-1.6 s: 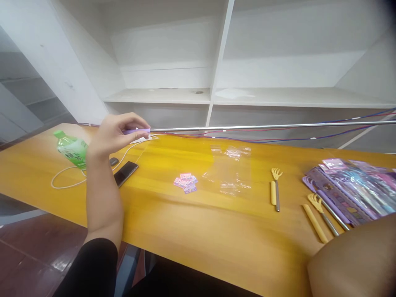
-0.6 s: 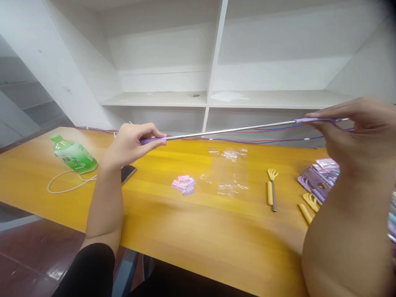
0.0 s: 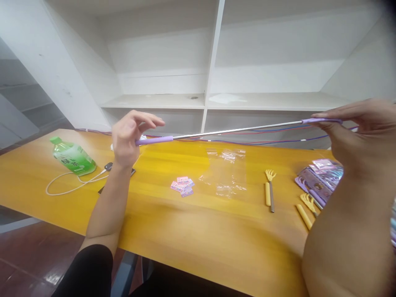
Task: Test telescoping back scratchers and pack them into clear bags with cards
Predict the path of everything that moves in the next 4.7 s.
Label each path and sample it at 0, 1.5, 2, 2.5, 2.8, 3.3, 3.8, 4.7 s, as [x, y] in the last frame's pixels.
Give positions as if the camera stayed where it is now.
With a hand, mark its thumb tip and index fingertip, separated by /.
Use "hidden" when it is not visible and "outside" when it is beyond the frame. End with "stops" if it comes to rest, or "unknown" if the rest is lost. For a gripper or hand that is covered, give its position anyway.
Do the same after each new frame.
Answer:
purple telescoping back scratcher: [238, 130] [200, 151] [200, 152] [199, 152] [195, 144] [194, 153] [198, 151] [212, 139]
left hand: [137, 119]/[154, 129] [163, 147]/[161, 162] [168, 148]/[165, 162] [168, 144]/[165, 158] [192, 150]/[190, 144] [204, 160]/[192, 156] [201, 157]/[187, 155] [189, 144]/[179, 147]
right hand: [302, 122]/[317, 115] [224, 147]/[225, 152] [227, 147]/[228, 154] [221, 150]/[224, 154] [219, 148]/[223, 150] [211, 152]/[211, 151] [217, 149]/[220, 151] [258, 131]/[255, 133]

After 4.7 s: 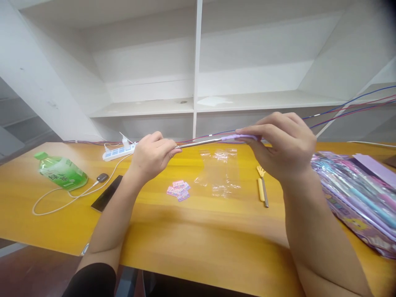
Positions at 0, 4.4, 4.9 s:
purple telescoping back scratcher: [201, 143] [248, 136] [244, 142]
left hand: [180, 149]/[171, 153] [115, 129]/[123, 136] [151, 141]/[158, 152]

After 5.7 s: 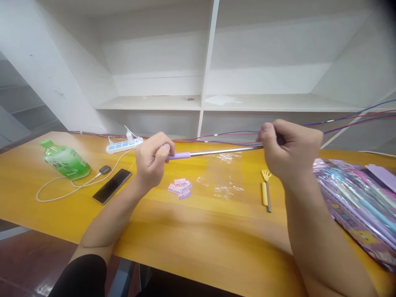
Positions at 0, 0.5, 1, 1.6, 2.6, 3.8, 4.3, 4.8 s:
purple telescoping back scratcher: [217, 152] [211, 164] [205, 163] [208, 168] [271, 119] [261, 150] [262, 153] [250, 166]
clear plastic bag: hidden hidden hidden hidden hidden [198, 154] [206, 126] [191, 129]
left hand: [167, 144]/[172, 158] [189, 157]/[189, 173] [180, 151]/[183, 165] [183, 154]/[185, 171] [200, 177]/[197, 181] [195, 163]/[190, 165] [197, 172]/[214, 155] [204, 174]/[204, 160]
right hand: [265, 129]/[267, 147] [244, 143]/[231, 160] [229, 146]/[227, 162] [213, 166]/[223, 170] [272, 132]/[273, 127] [239, 138]/[233, 144] [229, 140]/[243, 149] [213, 169]/[233, 155]

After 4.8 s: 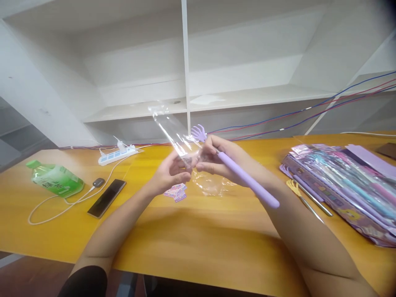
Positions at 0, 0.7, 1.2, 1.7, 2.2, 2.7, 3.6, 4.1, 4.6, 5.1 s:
purple telescoping back scratcher: [229, 163] [222, 163] [251, 167] [235, 146] [229, 145] [231, 149] [227, 155] [218, 161] [179, 141] [162, 159]
clear plastic bag: [172, 134] [179, 161] [149, 145] [155, 146] [161, 147] [163, 147] [164, 150] [165, 151] [146, 135] [142, 155]
left hand: [189, 176]/[190, 162] [197, 175]/[190, 165] [166, 154]/[162, 151] [171, 153]/[172, 148] [164, 149]/[172, 149] [169, 151]/[174, 147] [173, 156]/[183, 152] [180, 159]/[184, 153] [154, 140]/[153, 138] [181, 158]/[175, 152]
right hand: [195, 171]/[214, 155] [197, 160]/[201, 156] [207, 170]/[198, 165] [207, 142]/[213, 157] [209, 143]/[210, 153] [204, 147]/[210, 150] [200, 159]/[207, 157] [191, 160]/[196, 157] [209, 138]/[212, 136] [196, 155]/[194, 151]

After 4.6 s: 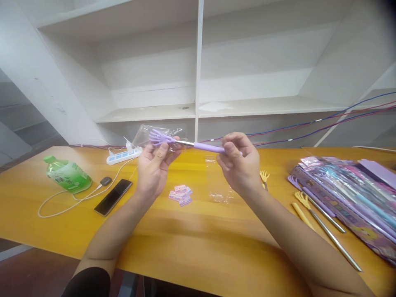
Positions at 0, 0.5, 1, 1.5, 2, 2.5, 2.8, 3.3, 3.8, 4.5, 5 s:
purple telescoping back scratcher: [193, 145] [176, 161] [164, 157] [159, 157] [158, 158] [159, 152] [152, 155] [155, 149] [178, 154] [183, 153] [173, 149]
clear plastic bag: [162, 137] [157, 156] [157, 156] [154, 156] [153, 157] [158, 150] [146, 151] [153, 147] [175, 149] [178, 146] [166, 141]
left hand: [170, 143]/[168, 140] [194, 162]/[188, 155] [190, 156]/[184, 154] [193, 159]/[188, 157] [197, 162]/[191, 160] [207, 173]/[198, 171] [192, 161]/[199, 164] [188, 156]/[184, 159] [205, 171]/[199, 172] [208, 183]/[203, 176] [203, 174]/[200, 177]
right hand: [224, 144]/[226, 142] [210, 159]/[208, 155] [206, 164]/[212, 158] [205, 165]/[203, 168] [206, 162]/[200, 161] [197, 170]/[196, 170] [201, 166]/[197, 167] [216, 165]/[203, 162] [201, 178]/[200, 179] [200, 174]/[201, 166] [194, 175]/[212, 179]

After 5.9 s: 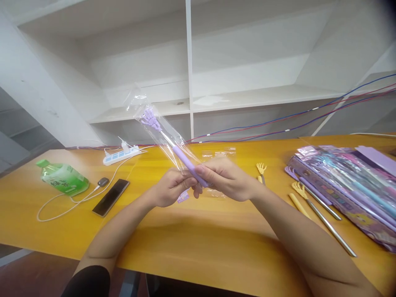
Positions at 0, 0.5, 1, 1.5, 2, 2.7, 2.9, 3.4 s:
purple telescoping back scratcher: [174, 147] [181, 145] [167, 173] [167, 175] [174, 181] [176, 194] [178, 202] [182, 203]
clear plastic bag: [167, 139] [179, 137] [165, 166] [166, 168] [174, 173] [176, 186] [177, 193] [182, 193]
small pink printed card: hidden hidden hidden hidden hidden [200, 149] [199, 157] [190, 164]
left hand: [197, 180]/[198, 198] [181, 164]/[193, 171] [163, 136]/[163, 140] [168, 138]/[168, 144] [174, 143]/[179, 153] [177, 153]/[182, 157] [181, 160]/[184, 161] [179, 163]/[181, 168]
right hand: [196, 170]/[199, 196] [196, 171]/[206, 187] [177, 202]/[180, 205] [179, 191]/[178, 186] [176, 181]/[181, 183] [203, 149]/[205, 147] [205, 157]/[207, 158] [196, 166]/[202, 162]

